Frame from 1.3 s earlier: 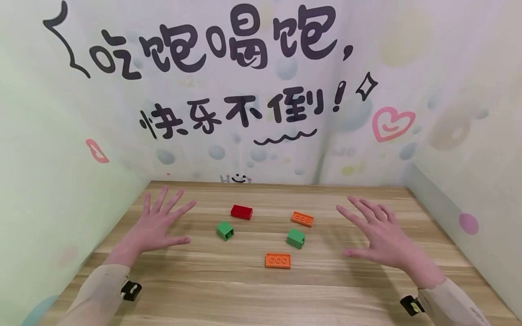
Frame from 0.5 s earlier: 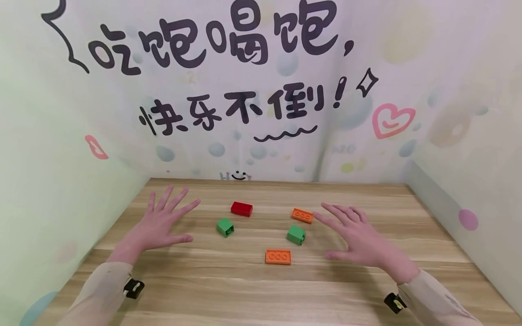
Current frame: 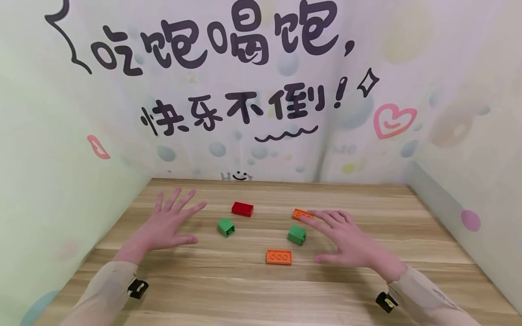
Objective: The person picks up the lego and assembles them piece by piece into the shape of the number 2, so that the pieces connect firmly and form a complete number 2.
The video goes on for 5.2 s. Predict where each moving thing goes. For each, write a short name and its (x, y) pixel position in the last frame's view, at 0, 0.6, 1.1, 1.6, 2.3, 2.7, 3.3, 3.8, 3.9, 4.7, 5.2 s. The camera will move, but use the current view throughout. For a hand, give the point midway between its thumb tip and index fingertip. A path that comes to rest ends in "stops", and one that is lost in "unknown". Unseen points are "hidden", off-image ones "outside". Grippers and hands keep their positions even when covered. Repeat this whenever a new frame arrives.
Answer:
flat orange lego plate: (279, 257) (279, 257) (279, 257) (279, 257) (279, 257) (279, 256) (279, 251) (279, 248) (279, 247) stops
green square lego brick: (297, 235) (297, 235) (297, 235) (297, 235) (297, 235) (297, 235) (297, 235) (297, 235) (297, 235) (294, 223) (293, 222)
right hand: (307, 240) (296, 247) (286, 256) (282, 255) (282, 259) (282, 256) (284, 249) (284, 243) (284, 241) (282, 244) (282, 246)

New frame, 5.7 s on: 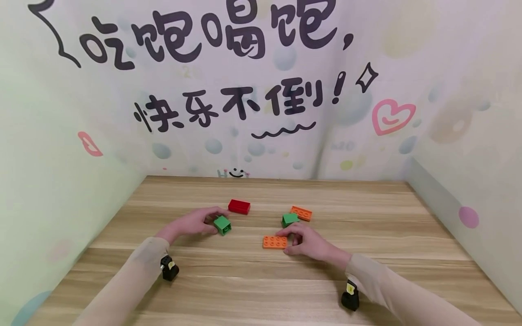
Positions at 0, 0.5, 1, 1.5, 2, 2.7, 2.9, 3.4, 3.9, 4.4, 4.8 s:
green square lego brick: (223, 225) (222, 225) (223, 225) (224, 225) (227, 225) (229, 226) (229, 226) (233, 228) (238, 228) (244, 227) (254, 226)
left hand: (223, 223) (221, 223) (221, 224) (221, 223) (225, 223) (229, 223) (230, 221) (237, 225) (242, 226) (248, 225) (257, 223)

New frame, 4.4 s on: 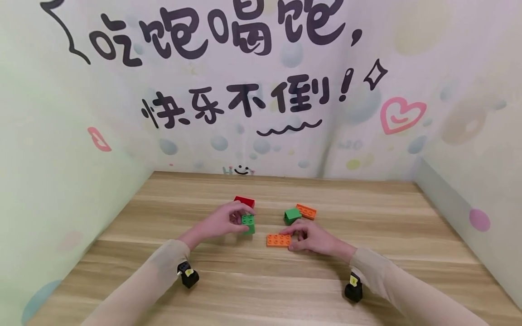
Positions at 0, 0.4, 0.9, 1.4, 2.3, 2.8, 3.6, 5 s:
green square lego brick: (248, 225) (258, 223) (262, 226) (263, 228) (271, 233) stops
left hand: (252, 222) (261, 221) (265, 224) (266, 225) (273, 229) stops

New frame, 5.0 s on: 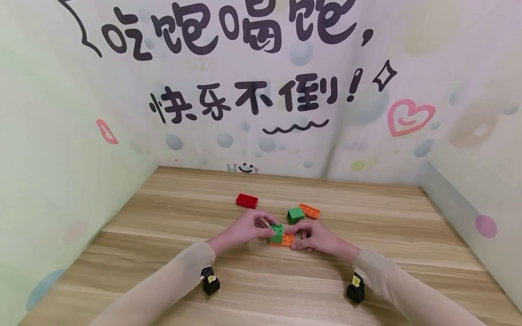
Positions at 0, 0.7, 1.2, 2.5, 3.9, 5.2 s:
left hand: (276, 229) (276, 230) (276, 230) (276, 229) (254, 193) (254, 201)

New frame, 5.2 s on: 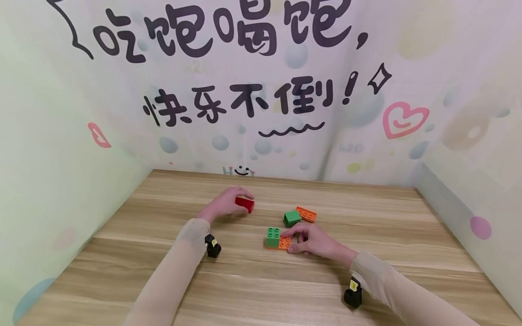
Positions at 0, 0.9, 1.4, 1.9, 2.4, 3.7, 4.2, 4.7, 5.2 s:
red lego brick: (245, 205) (244, 202) (248, 198) (249, 198) (252, 197) (257, 197) (259, 197) (265, 200) (271, 204)
left hand: (250, 204) (248, 202) (253, 196) (253, 195) (257, 193) (257, 194) (256, 196) (259, 199) (264, 204)

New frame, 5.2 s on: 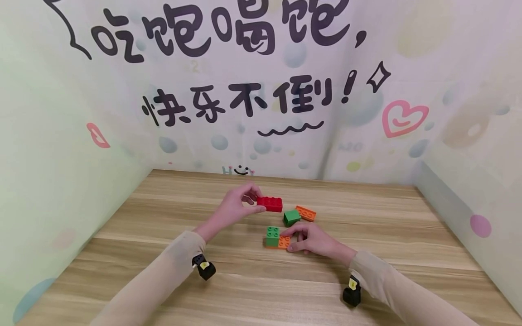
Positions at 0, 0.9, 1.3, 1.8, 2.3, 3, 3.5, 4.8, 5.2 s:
red lego brick: (270, 204) (277, 219) (279, 226) stops
left hand: (263, 203) (272, 218) (274, 224) stops

